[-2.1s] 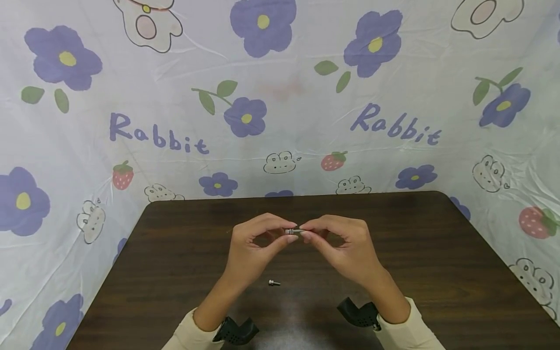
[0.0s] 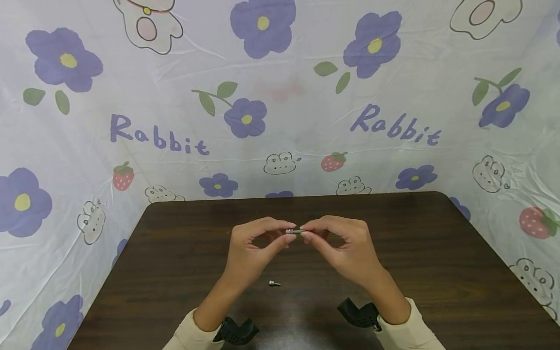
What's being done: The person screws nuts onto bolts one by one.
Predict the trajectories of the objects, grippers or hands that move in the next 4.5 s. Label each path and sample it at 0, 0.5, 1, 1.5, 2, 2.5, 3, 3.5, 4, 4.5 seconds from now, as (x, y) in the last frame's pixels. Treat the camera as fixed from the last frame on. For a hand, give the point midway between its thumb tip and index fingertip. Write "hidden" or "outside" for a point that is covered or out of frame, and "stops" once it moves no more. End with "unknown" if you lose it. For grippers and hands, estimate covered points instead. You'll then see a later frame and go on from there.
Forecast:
silver bolt with nut: (294, 231) (294, 231) (294, 230) (294, 227) (288, 230) (287, 238) (286, 249) (283, 260) stops
left hand: (296, 227) (293, 221) (294, 224) (292, 223) (288, 225) (288, 232) (289, 242) (287, 252) stops
right hand: (304, 229) (305, 228) (305, 228) (303, 226) (297, 228) (295, 234) (296, 244) (293, 254) stops

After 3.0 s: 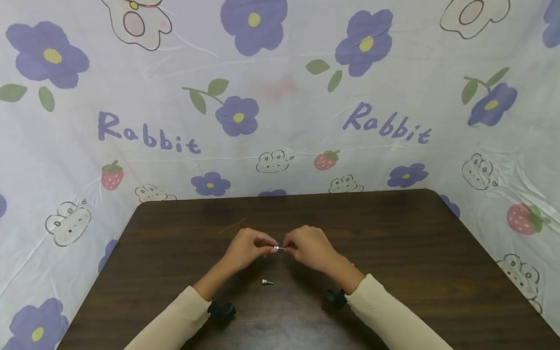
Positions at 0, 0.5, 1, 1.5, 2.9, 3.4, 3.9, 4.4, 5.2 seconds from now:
silver bolt with nut: (279, 248) (276, 259) (276, 261) (277, 262) hidden (277, 262) stops
left hand: (282, 241) (280, 251) (279, 253) (279, 253) (325, 258) (333, 258) stops
right hand: (289, 242) (286, 252) (286, 255) (285, 253) (342, 249) (351, 257) stops

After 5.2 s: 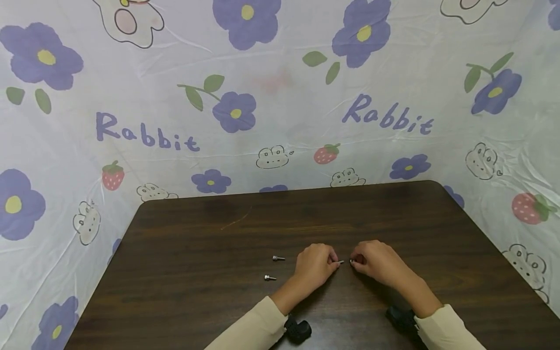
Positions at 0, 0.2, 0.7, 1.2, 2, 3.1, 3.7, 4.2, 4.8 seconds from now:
silver bolt: (339, 262) (339, 262) (339, 265) (336, 252) (310, 232) (298, 227) (293, 220) stops
silver hex nut: (352, 261) (351, 254) (353, 251) (349, 246) (326, 233) (305, 227) (301, 220) stops
left hand: (338, 255) (337, 255) (337, 256) (335, 244) (308, 227) (297, 222) (293, 216) (292, 217) (295, 221)
right hand: (349, 254) (348, 249) (350, 245) (345, 241) (324, 230) (304, 223) (300, 217) (299, 218) (303, 222)

